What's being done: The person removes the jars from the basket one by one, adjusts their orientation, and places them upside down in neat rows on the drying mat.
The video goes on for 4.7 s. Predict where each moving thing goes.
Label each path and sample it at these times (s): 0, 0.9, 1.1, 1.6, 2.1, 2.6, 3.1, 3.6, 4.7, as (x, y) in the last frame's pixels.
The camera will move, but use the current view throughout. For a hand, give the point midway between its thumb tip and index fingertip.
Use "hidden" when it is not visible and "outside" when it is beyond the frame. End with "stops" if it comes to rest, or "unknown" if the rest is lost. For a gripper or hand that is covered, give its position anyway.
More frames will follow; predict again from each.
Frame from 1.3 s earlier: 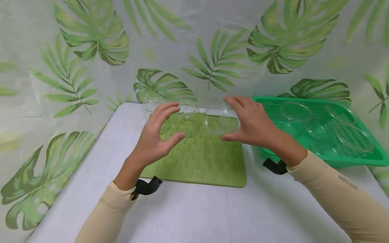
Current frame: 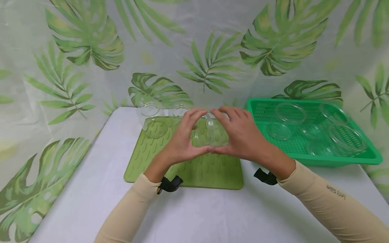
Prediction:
clear plastic jar: (216, 132) (212, 134) (213, 135) (219, 134) (220, 132) (222, 123) (225, 123) (231, 124) (265, 128)
left hand: (213, 130) (205, 134) (205, 135) (204, 132) (202, 127) (203, 120) (205, 124) (201, 134) (144, 159)
right hand: (213, 131) (221, 135) (224, 135) (233, 131) (235, 124) (239, 119) (240, 118) (249, 115) (279, 122)

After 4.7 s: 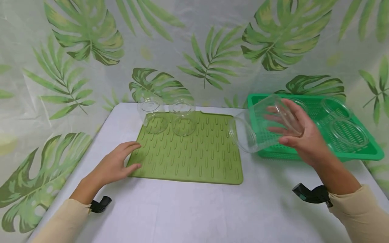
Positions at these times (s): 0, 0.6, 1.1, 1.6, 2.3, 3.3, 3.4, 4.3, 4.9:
clear plastic jar: (266, 124) (270, 124) (267, 123) (261, 118) (251, 117) (232, 111) (230, 111) (222, 117) (220, 116)
left hand: (145, 155) (147, 163) stops
right hand: (280, 118) (284, 121) (278, 119) (271, 112) (260, 108) (239, 102) (237, 102) (227, 107) (225, 107)

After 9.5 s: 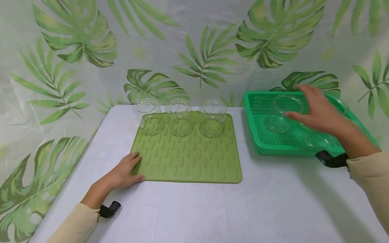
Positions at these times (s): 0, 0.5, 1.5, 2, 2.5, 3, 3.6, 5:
clear plastic jar: (283, 113) (283, 113) (282, 114) (281, 114) (281, 114) (283, 110) (283, 100) (299, 85)
right hand: (291, 99) (294, 100) (291, 104) (290, 107) (290, 107) (291, 98) (290, 91) (306, 79)

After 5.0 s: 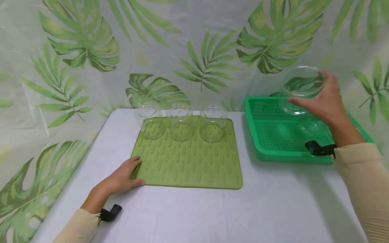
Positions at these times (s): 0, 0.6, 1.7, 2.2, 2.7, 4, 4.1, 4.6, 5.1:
clear plastic jar: (299, 90) (296, 88) (262, 96) (234, 115) (223, 122) (219, 120) (218, 121) (212, 123) (207, 127)
right hand: (306, 83) (299, 81) (257, 94) (228, 114) (218, 121) (214, 120) (213, 120) (208, 123) (204, 128)

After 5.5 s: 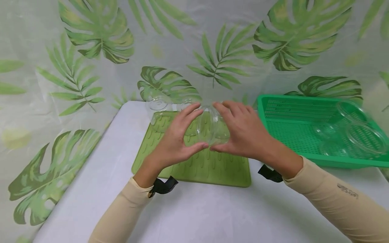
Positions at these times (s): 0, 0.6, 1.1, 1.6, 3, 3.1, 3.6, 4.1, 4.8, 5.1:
clear plastic jar: (219, 126) (217, 127) (219, 128) (217, 129) (216, 129) (216, 130) (222, 129) (230, 128) (235, 131) (230, 134)
left hand: (208, 128) (210, 129) (213, 128) (209, 131) (194, 124) (194, 124) (198, 132) (180, 148) (159, 151) (150, 155)
right hand: (215, 128) (213, 127) (213, 130) (220, 132) (239, 125) (239, 125) (245, 122) (249, 122) (253, 124) (247, 129)

